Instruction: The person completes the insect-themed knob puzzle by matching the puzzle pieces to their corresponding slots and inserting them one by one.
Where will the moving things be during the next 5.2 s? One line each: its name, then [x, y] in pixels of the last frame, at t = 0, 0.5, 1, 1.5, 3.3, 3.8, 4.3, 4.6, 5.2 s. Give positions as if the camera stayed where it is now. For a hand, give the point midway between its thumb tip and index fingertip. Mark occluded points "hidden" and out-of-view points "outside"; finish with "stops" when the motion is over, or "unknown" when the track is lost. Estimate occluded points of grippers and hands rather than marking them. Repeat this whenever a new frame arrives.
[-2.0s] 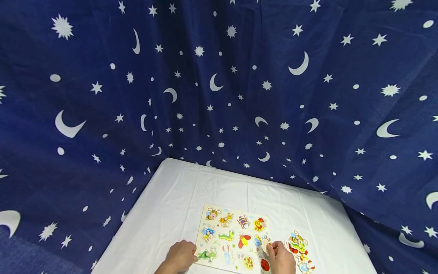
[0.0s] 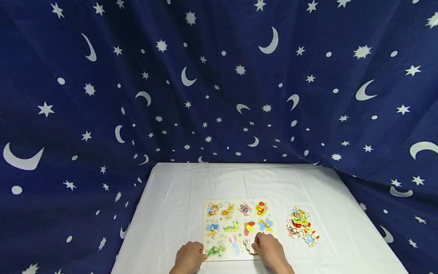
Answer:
stag beetle puzzle piece: [311, 238] [311, 238] [311, 238] [311, 238] [310, 239] [303, 243] [289, 236] [283, 231] [263, 226]
right hand: [260, 250] [261, 251] [261, 253] [262, 249] [319, 246] [314, 244] [298, 236] [291, 234] [270, 228]

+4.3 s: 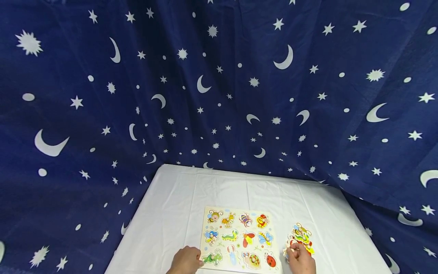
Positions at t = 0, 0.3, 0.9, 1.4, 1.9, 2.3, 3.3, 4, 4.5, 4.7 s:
stag beetle puzzle piece: [288, 252] [282, 245] [262, 238] [245, 246] [232, 254] stops
right hand: [297, 253] [290, 249] [269, 240] [250, 249] [236, 261] [234, 259] stops

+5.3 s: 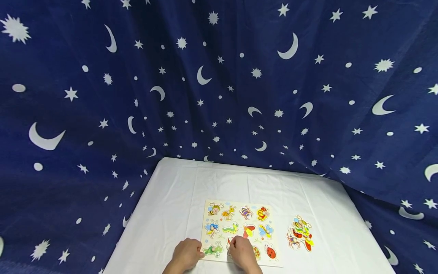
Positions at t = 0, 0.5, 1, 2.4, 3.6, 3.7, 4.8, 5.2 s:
striped spider puzzle piece: [294, 242] [294, 242] [294, 242] [292, 238] [279, 228] [276, 227] [254, 218] [251, 214]
right hand: [237, 250] [236, 250] [250, 240] [302, 244] [287, 232] [284, 231] [263, 222] [258, 218]

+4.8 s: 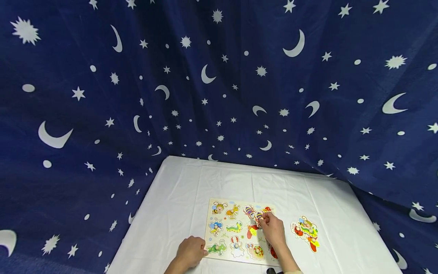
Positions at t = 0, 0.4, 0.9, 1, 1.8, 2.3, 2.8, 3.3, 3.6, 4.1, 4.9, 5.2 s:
striped spider puzzle piece: [258, 218] [255, 214] [251, 213] stops
ladybug puzzle piece: [298, 231] [298, 231] [298, 231] [298, 231] [298, 231] [298, 231] [298, 231] [298, 231] [296, 230] [292, 229] [290, 223] [284, 215]
right hand: [267, 222] [262, 218] [258, 215] [258, 215] [255, 213] [255, 213] [256, 213] [271, 216] [285, 219] [302, 228] [301, 227] [292, 216]

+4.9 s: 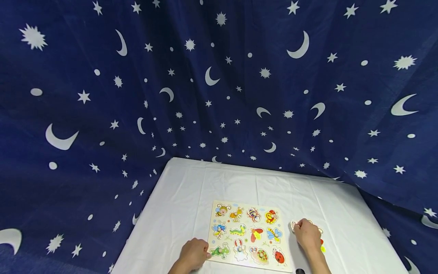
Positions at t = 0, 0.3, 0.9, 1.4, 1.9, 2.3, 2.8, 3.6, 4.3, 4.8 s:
ladybug puzzle piece: [295, 227] [289, 219] [271, 214] [259, 218] [276, 241] [277, 254] stops
right hand: [306, 231] [296, 220] [277, 214] [265, 220] [284, 245] [286, 258] [284, 260] [284, 259] [284, 258] [286, 254]

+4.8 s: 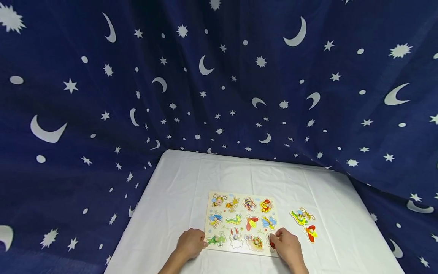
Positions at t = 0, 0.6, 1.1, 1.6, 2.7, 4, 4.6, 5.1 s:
red-winged firefly puzzle piece: [311, 233] [312, 230] [311, 226] [295, 212] [257, 218] [250, 223] stops
right hand: [281, 241] [323, 236] [321, 232] [304, 215] [265, 219] [256, 224] [273, 218] [304, 219]

